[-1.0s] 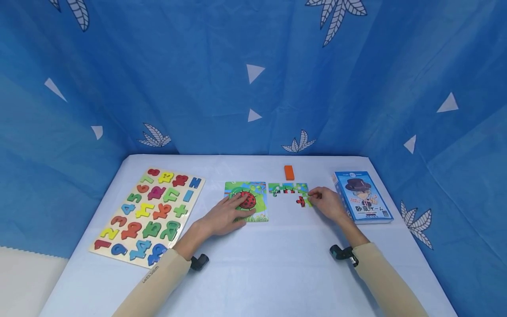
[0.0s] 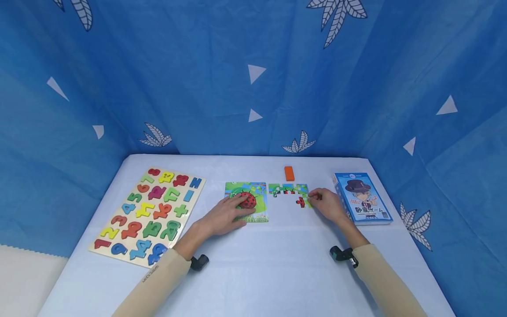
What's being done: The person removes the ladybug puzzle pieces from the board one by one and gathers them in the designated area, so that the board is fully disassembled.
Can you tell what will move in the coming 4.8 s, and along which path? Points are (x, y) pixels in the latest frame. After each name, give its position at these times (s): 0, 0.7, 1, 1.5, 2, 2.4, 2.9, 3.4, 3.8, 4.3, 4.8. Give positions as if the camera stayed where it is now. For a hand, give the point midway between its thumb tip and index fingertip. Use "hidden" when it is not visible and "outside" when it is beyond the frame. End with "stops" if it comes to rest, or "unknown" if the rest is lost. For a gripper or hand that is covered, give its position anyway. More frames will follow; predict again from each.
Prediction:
right hand: (310, 199) (299, 193) (276, 194) (248, 199) (244, 198) (245, 196) (245, 195) (244, 194) (244, 193) (244, 193) (255, 190)

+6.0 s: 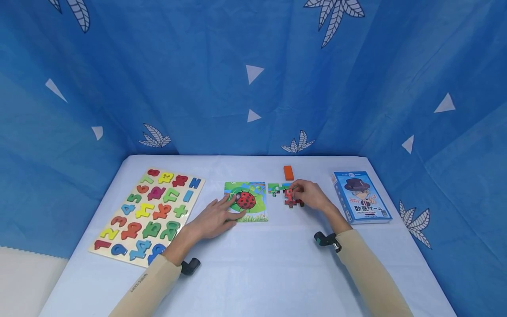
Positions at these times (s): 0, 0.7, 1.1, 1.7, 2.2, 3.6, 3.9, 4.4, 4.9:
right hand: (291, 192) (291, 194) (290, 195) (290, 195) (290, 195) (239, 200) stops

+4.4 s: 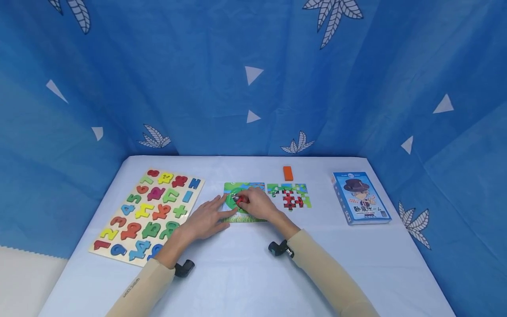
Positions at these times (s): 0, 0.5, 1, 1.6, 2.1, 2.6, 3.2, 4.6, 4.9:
green puzzle piece with ladybug face: (231, 202) (232, 201) (232, 200) (231, 200) (232, 199) (240, 198) (271, 200) stops
right hand: (235, 202) (236, 201) (236, 201) (236, 200) (236, 201) (247, 196) (273, 196) (277, 199) (278, 199)

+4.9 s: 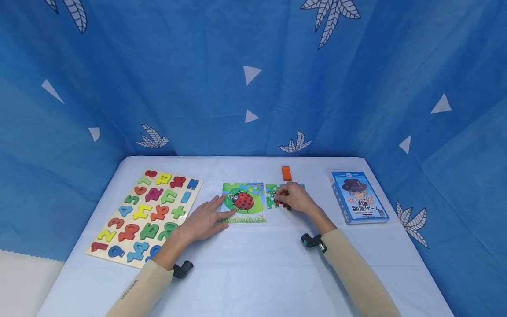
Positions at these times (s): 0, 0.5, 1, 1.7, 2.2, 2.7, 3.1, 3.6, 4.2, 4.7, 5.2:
grass-patterned corner puzzle piece: (258, 216) (258, 216) (258, 216) (258, 216) (258, 216) (258, 216) (258, 216) (258, 216) (258, 216) (258, 212) (277, 210)
right hand: (276, 199) (277, 199) (277, 199) (274, 198) (259, 208) (256, 212) (256, 212) (256, 212) (256, 209) (258, 206) (279, 204)

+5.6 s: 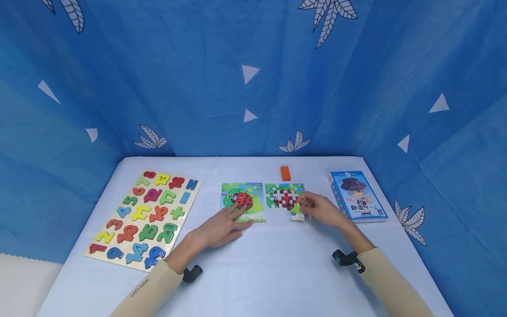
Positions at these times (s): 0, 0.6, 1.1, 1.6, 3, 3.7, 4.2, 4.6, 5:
right hand: (299, 208) (307, 210) (306, 210) (306, 210) (295, 205) (249, 216) stops

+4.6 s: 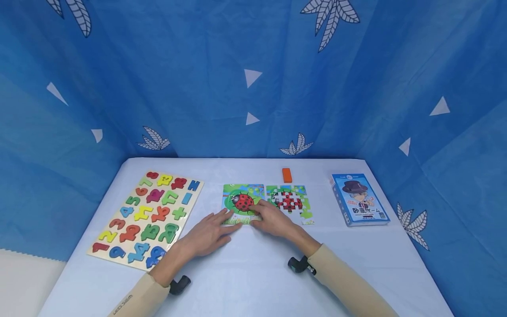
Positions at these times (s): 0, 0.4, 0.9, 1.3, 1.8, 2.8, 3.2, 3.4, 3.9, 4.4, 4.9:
grass-patterned edge puzzle piece: (243, 219) (244, 218) (244, 218) (247, 216) (272, 216) (291, 219) stops
right hand: (248, 218) (248, 218) (249, 214) (253, 213) (278, 212) (296, 214) (295, 215) (296, 215) (296, 215) (296, 215) (284, 208)

